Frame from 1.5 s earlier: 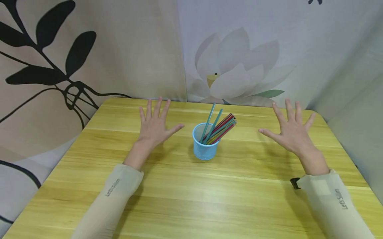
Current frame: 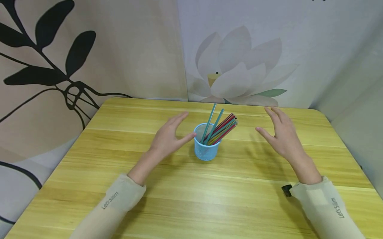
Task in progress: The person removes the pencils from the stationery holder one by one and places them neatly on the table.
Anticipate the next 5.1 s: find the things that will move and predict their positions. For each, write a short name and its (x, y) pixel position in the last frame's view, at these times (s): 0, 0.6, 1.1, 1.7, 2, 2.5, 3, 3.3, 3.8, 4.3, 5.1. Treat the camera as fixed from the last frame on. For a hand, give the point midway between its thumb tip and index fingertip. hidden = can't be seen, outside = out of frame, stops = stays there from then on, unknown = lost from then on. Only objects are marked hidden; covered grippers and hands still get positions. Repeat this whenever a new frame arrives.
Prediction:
red pencil: (223, 135) (223, 135) (223, 135) (223, 135) (223, 135) (223, 135) (222, 135) (221, 135) (223, 133) (227, 129) (237, 121)
left hand: (189, 123) (192, 126) (194, 129) stops
right hand: (257, 118) (248, 122) (243, 124) (236, 128) (231, 131) (225, 132) (223, 127) (223, 126) (227, 121) (234, 114) (248, 105)

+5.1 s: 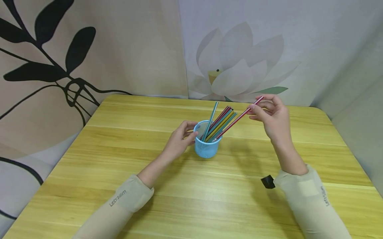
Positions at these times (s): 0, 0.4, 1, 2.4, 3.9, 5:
red pencil: (238, 119) (244, 116) (251, 117) (257, 123) (247, 133) (242, 139)
right hand: (249, 102) (255, 99) (260, 96) (261, 101) (249, 111) (241, 118)

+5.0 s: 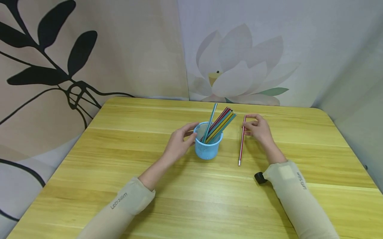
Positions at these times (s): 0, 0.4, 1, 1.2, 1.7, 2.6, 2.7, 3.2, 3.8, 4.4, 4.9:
right hand: (241, 119) (239, 122) (236, 126) (235, 127) (235, 127) (235, 125) (235, 125) (234, 125) (232, 125) (228, 124) (224, 126)

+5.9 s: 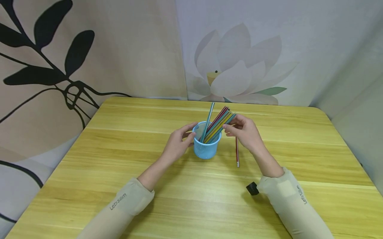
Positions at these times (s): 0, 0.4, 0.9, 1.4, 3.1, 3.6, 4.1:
teal pencil: (220, 131) (222, 129) (227, 124) (233, 119) (254, 121) (254, 125) (252, 129)
right hand: (221, 125) (225, 122) (229, 115) (237, 108) (257, 105) (255, 109) (252, 113)

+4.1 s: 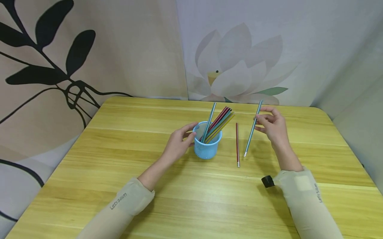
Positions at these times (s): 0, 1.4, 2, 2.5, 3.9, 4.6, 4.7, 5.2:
teal pencil: (253, 129) (248, 141) (247, 145) (246, 147) stops
right hand: (253, 113) (244, 126) (241, 131) (241, 134) (241, 132) (239, 125) (238, 125) (230, 125)

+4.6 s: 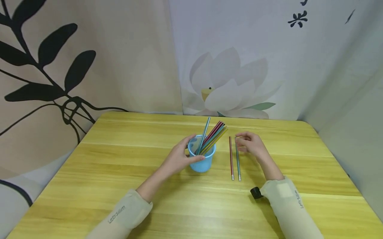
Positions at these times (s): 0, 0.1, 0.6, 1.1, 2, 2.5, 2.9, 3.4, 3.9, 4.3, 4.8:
yellow pencil: (215, 141) (215, 141) (215, 141) (215, 141) (215, 140) (222, 134) (228, 130) (235, 124) (240, 125) (245, 127) (249, 130)
right hand: (232, 137) (231, 136) (223, 136) (217, 138) (218, 134) (226, 125) (233, 119) (241, 114) (245, 112) (247, 113) (249, 115)

